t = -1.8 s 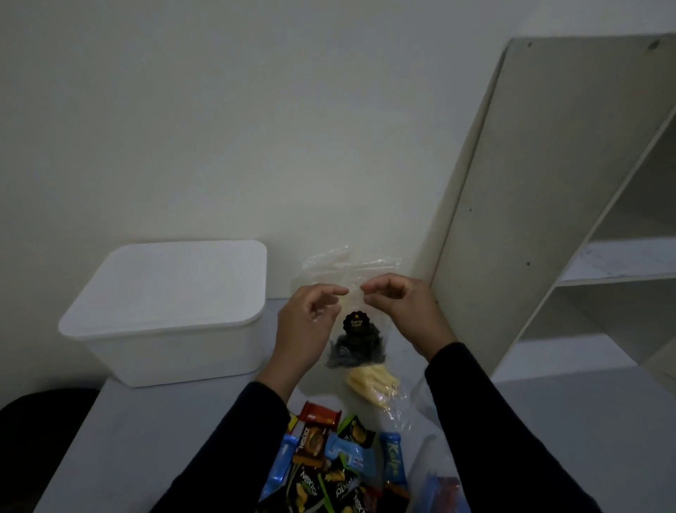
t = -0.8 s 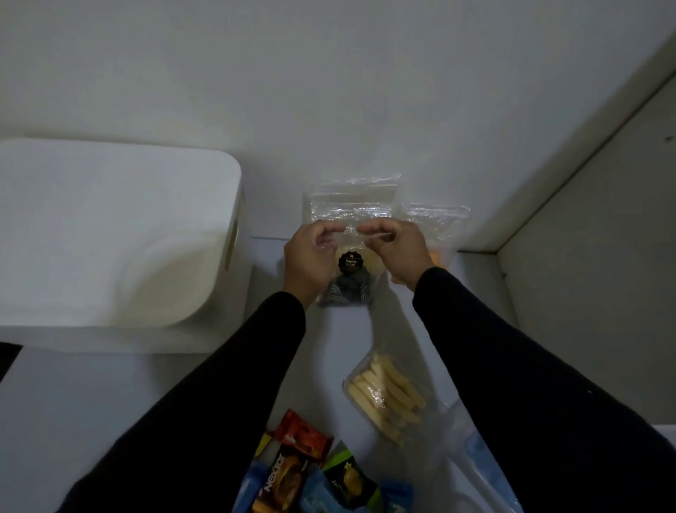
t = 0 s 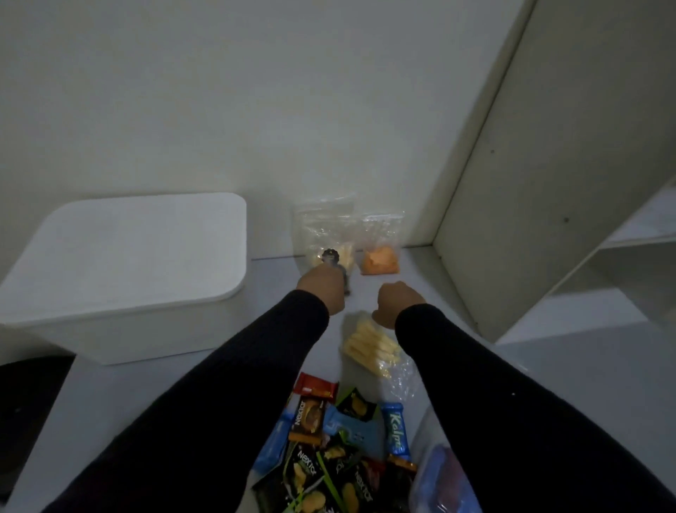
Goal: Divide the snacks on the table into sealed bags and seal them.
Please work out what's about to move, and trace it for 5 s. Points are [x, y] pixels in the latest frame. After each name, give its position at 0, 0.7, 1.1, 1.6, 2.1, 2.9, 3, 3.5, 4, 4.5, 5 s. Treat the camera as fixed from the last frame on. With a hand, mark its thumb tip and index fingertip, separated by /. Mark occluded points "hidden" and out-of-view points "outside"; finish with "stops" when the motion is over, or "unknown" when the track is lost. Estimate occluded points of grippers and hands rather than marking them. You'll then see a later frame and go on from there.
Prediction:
zip bag of long yellow snack sticks: [375, 351] [383, 354] [364, 350] [357, 347] [370, 305] [379, 298] [376, 297] [383, 295] [381, 302] [383, 309] [372, 310]
left hand: [332, 289]/[332, 282] [384, 346]/[392, 325] [366, 341]/[362, 328] [358, 303]/[352, 310] [342, 265]/[347, 267] [342, 247]/[353, 245] [341, 244]/[352, 243] [348, 244]/[352, 240] [361, 241]/[363, 241] [368, 246]/[369, 246] [364, 242]/[362, 247]
right hand: [379, 310]/[385, 305] [403, 359]/[403, 363] [377, 349]/[383, 332] [377, 328]/[364, 306] [385, 270]/[388, 273] [402, 245]/[405, 251] [400, 242]/[402, 249] [401, 238]/[403, 247] [390, 244]/[390, 246] [385, 247]/[387, 247] [376, 252]/[371, 250]

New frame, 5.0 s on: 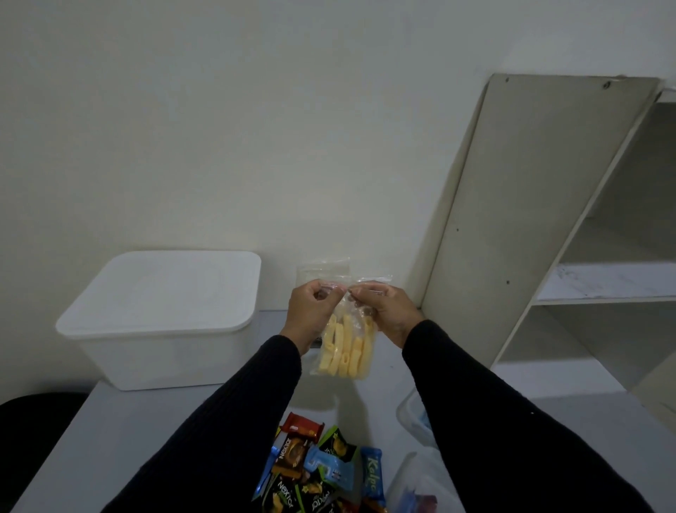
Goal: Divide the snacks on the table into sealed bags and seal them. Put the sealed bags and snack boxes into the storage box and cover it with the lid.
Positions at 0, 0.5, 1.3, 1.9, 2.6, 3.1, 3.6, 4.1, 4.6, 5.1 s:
zip bag of long yellow snack sticks: [345, 338] [344, 333] [345, 339] [375, 331] [372, 329] stops
white storage box lid: [167, 292] [167, 292] [167, 292] [167, 292] [167, 292] [167, 292] [167, 292] [184, 293] [175, 275] [121, 391]
left hand: [342, 286]/[341, 291] [338, 286]/[338, 287] [325, 291]/[328, 281] [363, 321]/[373, 306] [361, 304]/[356, 297] [304, 285]/[299, 288] [126, 304]/[120, 309] [130, 317]/[93, 304] [101, 301]/[73, 283] outside
right hand: [351, 294]/[347, 292] [347, 295]/[346, 279] [350, 322]/[344, 300] [387, 314]/[380, 308] [387, 306]/[386, 296] [361, 294]/[375, 287] [243, 300]/[262, 294] [220, 311]/[240, 291] [200, 300]/[230, 260] [130, 490]/[176, 385]

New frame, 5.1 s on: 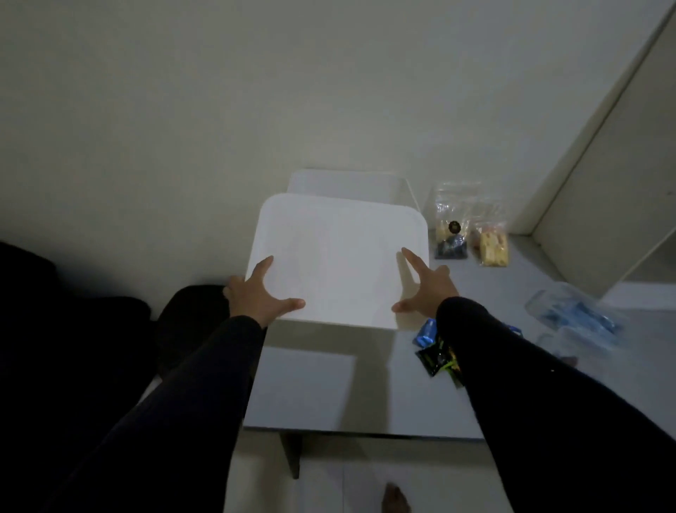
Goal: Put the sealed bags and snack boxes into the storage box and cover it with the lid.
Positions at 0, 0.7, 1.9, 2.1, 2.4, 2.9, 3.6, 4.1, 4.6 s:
zip bag of dark cookies with black label: [452, 235] [452, 235] [452, 235] [452, 235] [452, 235] [453, 238] [466, 213] [443, 162] [372, 164]
zip bag of long yellow snack sticks: [492, 244] [492, 244] [492, 244] [492, 244] [492, 244] [494, 248] [507, 228] [484, 166] [398, 165]
white storage box lid: [338, 261] [335, 352] [319, 309] stops
left hand: [305, 300]/[269, 259] [299, 381]/[269, 357] [452, 162]/[437, 156] [462, 180]/[452, 178] [472, 209]/[463, 190] [455, 232]/[449, 210] [465, 200]/[471, 191] [439, 140]/[447, 125] [368, 139]/[372, 126]
right hand: [392, 308]/[407, 249] [392, 386]/[396, 350] [524, 166]/[539, 161] [532, 180]/[539, 173] [524, 203]/[518, 193] [501, 235]/[493, 221] [513, 207]/[501, 200] [493, 145]/[488, 129] [404, 144]/[400, 129]

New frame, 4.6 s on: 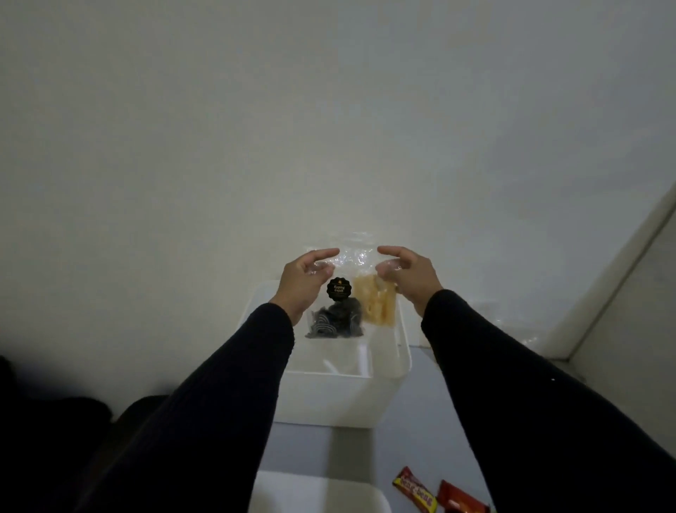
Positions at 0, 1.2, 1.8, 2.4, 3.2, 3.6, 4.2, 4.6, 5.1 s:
zip bag of dark cookies with black label: [338, 298] [333, 343] [339, 345] stops
zip bag of long yellow snack sticks: [375, 296] [354, 335] [365, 340] stops
large zip bag of short pale yellow snacks: [463, 342] [463, 342] [463, 342] [463, 342] [466, 342] [483, 330] [444, 282] [343, 292] [315, 341]
zip bag of orange chips: [510, 348] [510, 348] [510, 348] [510, 348] [512, 358] [542, 346] [516, 299] [381, 301] [348, 345]
left hand: [333, 268]/[339, 251] [331, 325]/[334, 311] [324, 297]/[322, 306] [427, 293]/[425, 299] [460, 337]/[462, 325] [475, 317]/[479, 303] [435, 259]/[444, 232] [342, 275]/[346, 253] [316, 327]/[318, 314]
right hand: [381, 272]/[377, 251] [373, 321]/[359, 310] [382, 308]/[389, 301] [499, 312]/[519, 317] [520, 347]/[511, 331] [552, 334]/[543, 323] [530, 258]/[525, 239] [390, 267]/[385, 251] [355, 322]/[349, 308]

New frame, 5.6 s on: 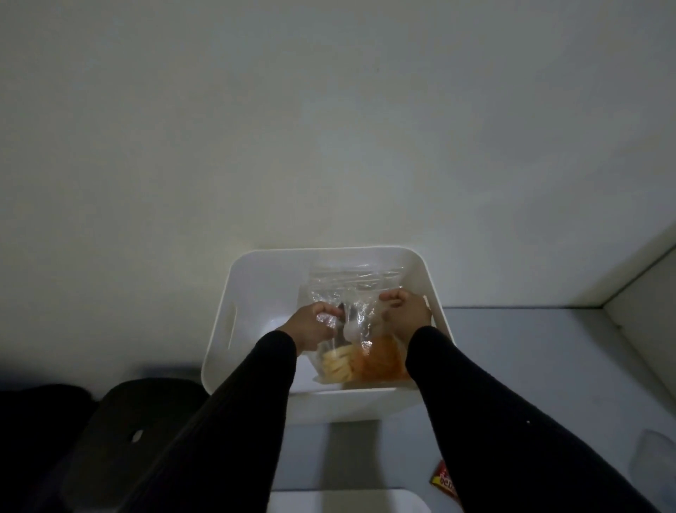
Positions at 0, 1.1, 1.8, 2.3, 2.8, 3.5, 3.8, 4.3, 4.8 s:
clear box of light blue packets: [633, 466] [633, 466] [633, 466] [667, 477] outside outside outside [520, 494] [293, 320]
clear box of dark blue and red packets: hidden hidden outside outside outside outside outside outside [295, 359]
left hand: [333, 332]/[344, 317] [424, 307]/[410, 297] outside outside outside outside outside outside/[512, 423] [288, 329]/[254, 261]
right hand: [392, 315]/[377, 297] [567, 315]/[559, 293] outside outside outside outside outside outside/[630, 433] [294, 334]/[308, 257]

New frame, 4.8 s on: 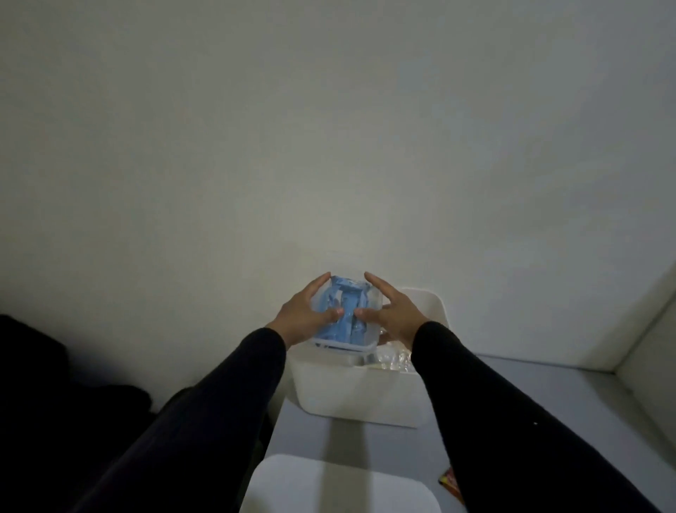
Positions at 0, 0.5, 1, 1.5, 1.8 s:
clear box of light blue packets: [348, 309] [336, 333] [335, 344] [349, 347] [349, 347]
clear box of dark blue and red packets: [342, 346] [330, 378] [329, 390] hidden hidden
left hand: [347, 306]/[331, 271] [336, 339]/[325, 308] [332, 354]/[321, 324] [327, 328]/[322, 318] [351, 333]/[343, 324]
right hand: [350, 311]/[361, 272] [346, 339]/[351, 309] [342, 349]/[347, 322] [372, 331]/[376, 325] [416, 347]/[421, 333]

